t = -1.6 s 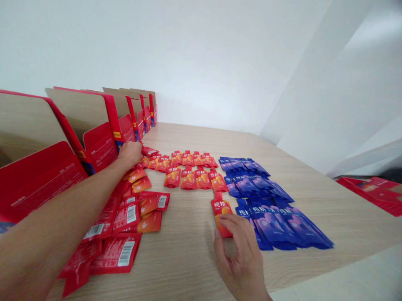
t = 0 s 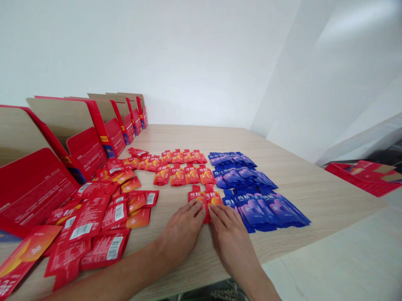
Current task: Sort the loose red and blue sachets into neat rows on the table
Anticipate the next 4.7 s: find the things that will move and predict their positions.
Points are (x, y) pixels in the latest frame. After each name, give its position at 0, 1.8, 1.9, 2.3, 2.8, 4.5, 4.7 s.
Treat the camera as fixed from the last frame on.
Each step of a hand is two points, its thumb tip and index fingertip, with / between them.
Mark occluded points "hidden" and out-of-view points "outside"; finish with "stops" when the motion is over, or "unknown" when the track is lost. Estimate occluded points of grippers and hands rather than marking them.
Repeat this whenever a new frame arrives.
red mango sachet: (153, 163) hidden hidden (176, 215) (178, 210) (177, 205) (178, 210)
right hand: (216, 221)/(206, 210) (219, 220)/(218, 212) (219, 220)/(218, 212) (218, 221)/(218, 213) (218, 222)/(217, 213) (149, 237)/(153, 206) (127, 240)/(147, 206)

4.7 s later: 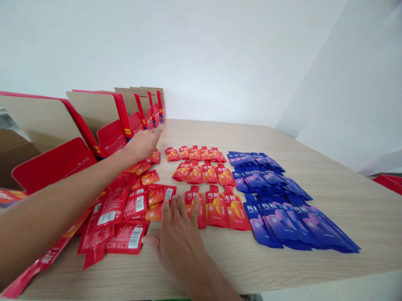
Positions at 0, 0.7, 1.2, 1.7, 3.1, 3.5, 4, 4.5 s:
red mango sachet: (195, 208) (201, 208) (206, 211) (207, 207) stops
red mango sachet: (155, 134) (180, 201) (182, 207) (181, 210) (185, 217) stops
red mango sachet: (162, 193) (162, 193) (162, 193) (162, 193) (162, 193) (162, 193) (162, 193) (169, 202)
left hand: (154, 140)/(159, 131) (182, 229)/(192, 208) (180, 229)/(191, 219) (187, 182)/(187, 176) (175, 165)/(177, 159) (174, 160)/(172, 157) (177, 158)/(175, 154) (162, 211)/(177, 203)
right hand: (146, 231)/(165, 200) (174, 245)/(174, 214) (206, 243)/(198, 233) (223, 184)/(221, 181) (188, 247)/(182, 222) (201, 240)/(191, 219) stops

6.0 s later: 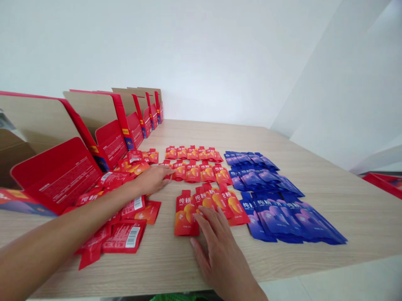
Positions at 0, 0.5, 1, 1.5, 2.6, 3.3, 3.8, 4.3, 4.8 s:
red mango sachet: (185, 214) (185, 214) (185, 214) (185, 214) (182, 208) (183, 208) (183, 205) (185, 206) (181, 207)
red mango sachet: (148, 212) (148, 212) (150, 216) (151, 201) (167, 202) (163, 204) (166, 197) (167, 195) (163, 204)
left hand: (170, 179)/(175, 175) (166, 188)/(171, 178) (146, 214)/(159, 210) (153, 193)/(158, 192) (158, 223)/(175, 207) (150, 214)/(157, 210) (168, 223)/(181, 208) (176, 228)/(185, 207) (160, 177)/(163, 162)
right hand: (198, 236)/(193, 217) (198, 236)/(193, 216) (199, 236)/(194, 217) (199, 237)/(192, 219) (187, 227)/(181, 220) (187, 226)/(182, 220) (190, 223)/(186, 213) (219, 220)/(218, 208) (210, 223)/(220, 198)

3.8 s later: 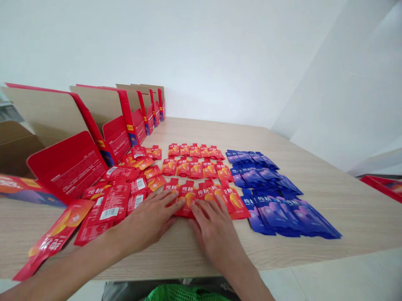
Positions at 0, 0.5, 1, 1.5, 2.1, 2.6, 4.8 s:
red mango sachet: hidden hidden hidden (147, 159) (146, 137) (188, 179) (195, 148)
left hand: (172, 216)/(184, 202) (180, 221)/(188, 201) (164, 172)/(167, 157) (157, 167)/(150, 163) (144, 127)/(142, 134) (183, 202)/(188, 199) unknown
right hand: (194, 215)/(190, 206) (221, 214)/(220, 203) (213, 215)/(223, 193) (218, 218)/(223, 198) (219, 217)/(215, 201) (190, 194)/(183, 163) (181, 149)/(193, 133)

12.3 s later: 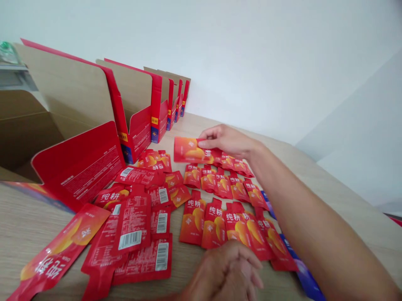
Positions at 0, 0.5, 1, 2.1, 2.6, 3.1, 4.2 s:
red mango sachet: (193, 151) (256, 267) (258, 264) (266, 224) (263, 191) (262, 191) (248, 195)
left hand: (245, 265)/(257, 276) (234, 225)/(277, 250) (244, 236)/(271, 241) (267, 272)/(262, 239) outside/(269, 258) outside/(272, 267) unknown
right hand: (196, 148)/(197, 150) (240, 254)/(230, 204) (243, 275)/(239, 201) (259, 247)/(260, 181) (252, 204)/(246, 171) (252, 205)/(244, 173) (114, 279)/(125, 190)

